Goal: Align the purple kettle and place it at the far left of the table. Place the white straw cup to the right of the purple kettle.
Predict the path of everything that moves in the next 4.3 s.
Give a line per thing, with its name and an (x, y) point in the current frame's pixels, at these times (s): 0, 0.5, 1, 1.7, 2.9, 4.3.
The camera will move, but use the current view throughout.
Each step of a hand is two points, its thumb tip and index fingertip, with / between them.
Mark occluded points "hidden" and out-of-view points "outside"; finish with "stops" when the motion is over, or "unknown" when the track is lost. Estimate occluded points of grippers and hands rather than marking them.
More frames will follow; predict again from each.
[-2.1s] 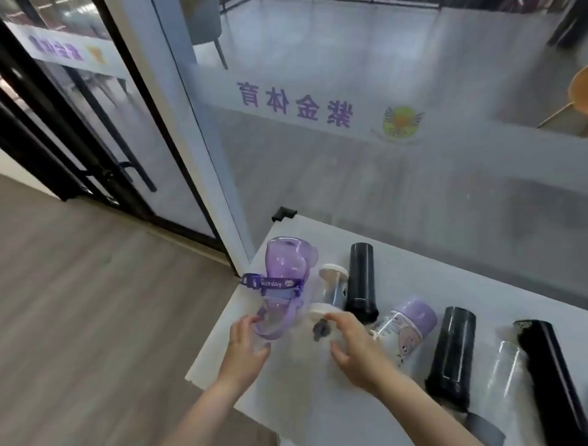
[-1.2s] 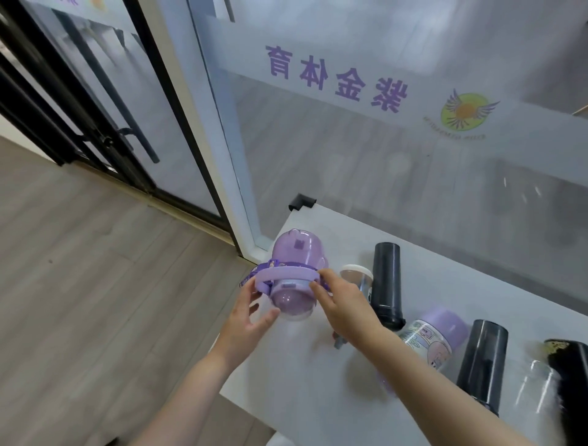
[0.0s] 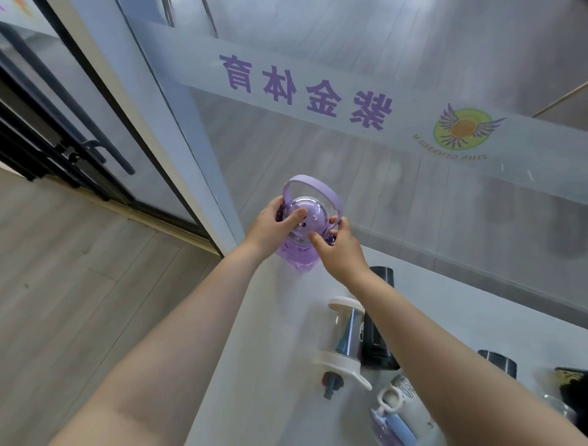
white straw cup: (344, 338) (344, 338) (344, 338) (344, 338) (343, 320) (352, 253)
left hand: (308, 209)/(301, 205) (308, 201)/(299, 197) (291, 293)/(285, 271) (269, 367)/(269, 338) (264, 368)/(269, 338) (264, 368)/(269, 337)
right hand: (311, 231)/(324, 223) (313, 227)/(327, 215) (360, 323)/(347, 295) (367, 401)/(329, 353) (362, 336)/(356, 300) (347, 269)/(373, 233)

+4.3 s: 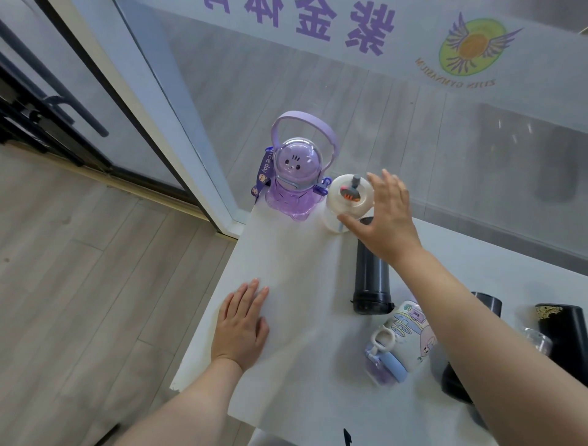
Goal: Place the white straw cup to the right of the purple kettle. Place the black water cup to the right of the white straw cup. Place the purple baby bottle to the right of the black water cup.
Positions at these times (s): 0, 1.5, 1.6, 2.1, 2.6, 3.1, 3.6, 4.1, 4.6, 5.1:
tall black water cup: (372, 270) (371, 260) (373, 256) (417, 231) (411, 206) stops
purple cartoon baby bottle: (404, 338) (404, 338) (404, 338) (404, 338) (404, 338) (404, 338) (404, 338) (411, 348) (418, 348) (455, 330)
left hand: (260, 318)/(264, 290) (261, 319)/(264, 291) (261, 319)/(264, 291) (261, 319)/(264, 290) (260, 319)/(264, 290) (260, 319)/(264, 291) (261, 320)/(264, 292) (270, 323)/(266, 290) (327, 340)/(325, 308) (329, 338)/(325, 308)
right hand: (342, 217)/(368, 180) (375, 286)/(372, 242) (378, 281)/(381, 236) (407, 243)/(426, 231) (401, 216)/(419, 206) (392, 231)/(423, 211) (427, 333)/(400, 297) (429, 375)/(400, 322) (410, 376)/(405, 323) (435, 352)/(454, 298)

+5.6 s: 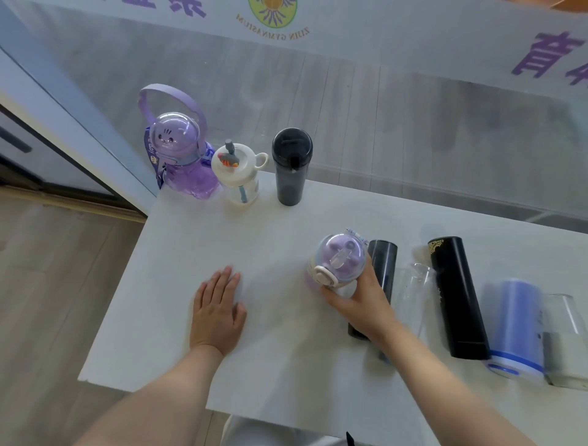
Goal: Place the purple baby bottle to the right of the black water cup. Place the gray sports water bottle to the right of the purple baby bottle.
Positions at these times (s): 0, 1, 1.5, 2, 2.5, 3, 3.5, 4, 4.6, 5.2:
purple cartoon baby bottle: (337, 262) (341, 185) (341, 173) (350, 176) stops
dark gray sports bottle with strap: (379, 280) (379, 280) (379, 280) (379, 280) (379, 280) (379, 280) (353, 287) (361, 272) (378, 261) (380, 258)
right hand: (318, 282)/(344, 238) (330, 210)/(334, 182) (326, 197)/(345, 168) (334, 201)/(355, 170) (364, 234)/(380, 200) (392, 312)/(362, 289) (365, 315)/(341, 283) (362, 295)/(373, 253) (376, 292)/(391, 243) (373, 277)/(402, 233)

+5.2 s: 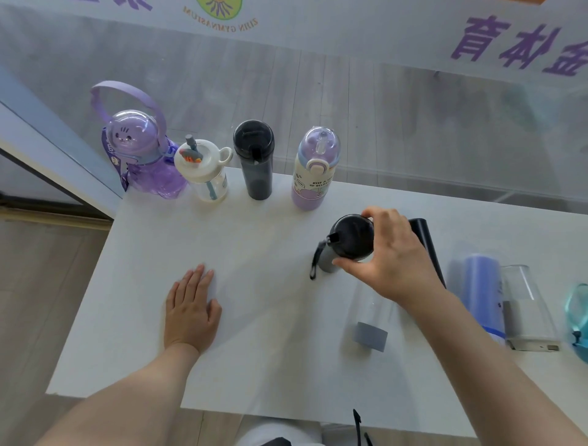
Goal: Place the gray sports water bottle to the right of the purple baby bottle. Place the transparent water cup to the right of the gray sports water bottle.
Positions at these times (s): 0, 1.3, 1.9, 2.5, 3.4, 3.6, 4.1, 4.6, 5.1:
dark gray sports bottle with strap: (346, 242) (358, 180) (366, 180) stops
transparent cup with gray lid: (376, 308) (376, 308) (376, 308) (376, 308) (406, 242) (410, 225) (412, 187) (417, 179) (418, 180)
left hand: (212, 302)/(209, 275) (211, 301)/(209, 275) (212, 302)/(210, 275) (223, 295)/(210, 274) stops
right hand: (338, 259)/(364, 215) (351, 167)/(374, 145) (380, 189)/(394, 164) (409, 315)/(371, 286) (383, 253)/(398, 248) (386, 237)/(400, 232) (393, 199)/(410, 199) (396, 191)/(415, 189) (403, 231)/(427, 212)

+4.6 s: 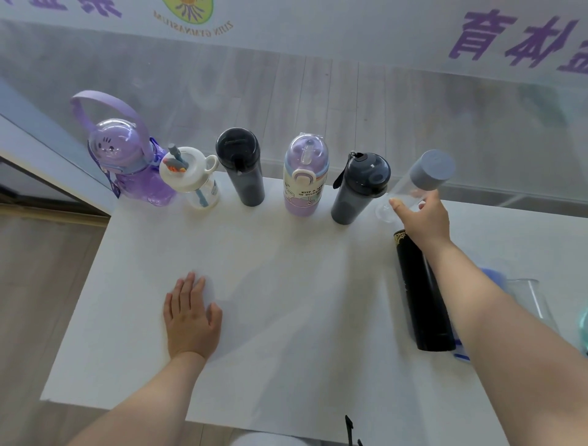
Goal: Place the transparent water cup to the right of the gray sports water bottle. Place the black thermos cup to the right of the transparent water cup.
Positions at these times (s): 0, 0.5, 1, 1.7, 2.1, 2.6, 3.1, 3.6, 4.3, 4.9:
black thermos with gold pattern: (424, 291) (424, 291) (424, 291) (442, 292) (445, 292) (447, 295) (484, 313) (481, 296) (484, 242) (479, 188)
left hand: (211, 304)/(201, 282) (215, 305)/(204, 283) (239, 318)/(239, 290) (403, 317)/(420, 281) (407, 283)/(444, 258) (412, 293)/(435, 260) (432, 312)/(426, 268) (460, 323)/(461, 302) (370, 311)/(358, 285) (366, 312)/(357, 284)
right hand: (393, 199)/(414, 196) (399, 241)/(426, 221) (410, 324)/(428, 291) (436, 358)/(438, 308) (431, 356)/(425, 323) (447, 356)/(440, 325) (512, 353)/(508, 297) (479, 329)/(487, 274) (469, 258)/(487, 221) (469, 197)/(491, 172)

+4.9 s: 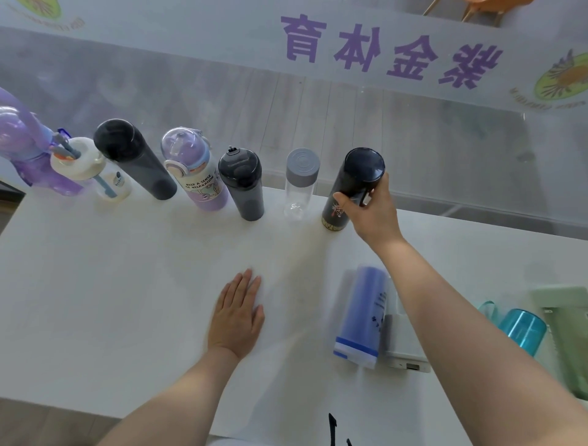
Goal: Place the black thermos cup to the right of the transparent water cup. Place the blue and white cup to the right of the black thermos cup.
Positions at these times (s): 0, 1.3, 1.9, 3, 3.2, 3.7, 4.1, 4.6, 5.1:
blue and white cup: (362, 316) (361, 317) (346, 302) (396, 242) (400, 223) (405, 202) stops
clear bottle with off-white end: (404, 333) (404, 333) (404, 333) (404, 333) (404, 333) (404, 333) (404, 333) (402, 322) (390, 333)
left hand: (257, 306)/(255, 279) (257, 309)/(255, 280) (256, 310)/(255, 281) (256, 309)/(255, 280) (256, 309)/(255, 279) (256, 309)/(256, 279) (256, 309)/(256, 280) (257, 312)/(255, 282) (269, 320)/(264, 286)
right hand: (337, 195)/(360, 172) (384, 353)/(352, 310) (350, 325)/(352, 280) (370, 258)/(395, 243) (376, 240)/(401, 228) (380, 219)/(405, 205) (381, 232)/(409, 213) (389, 315)/(420, 290) (378, 326)/(422, 316)

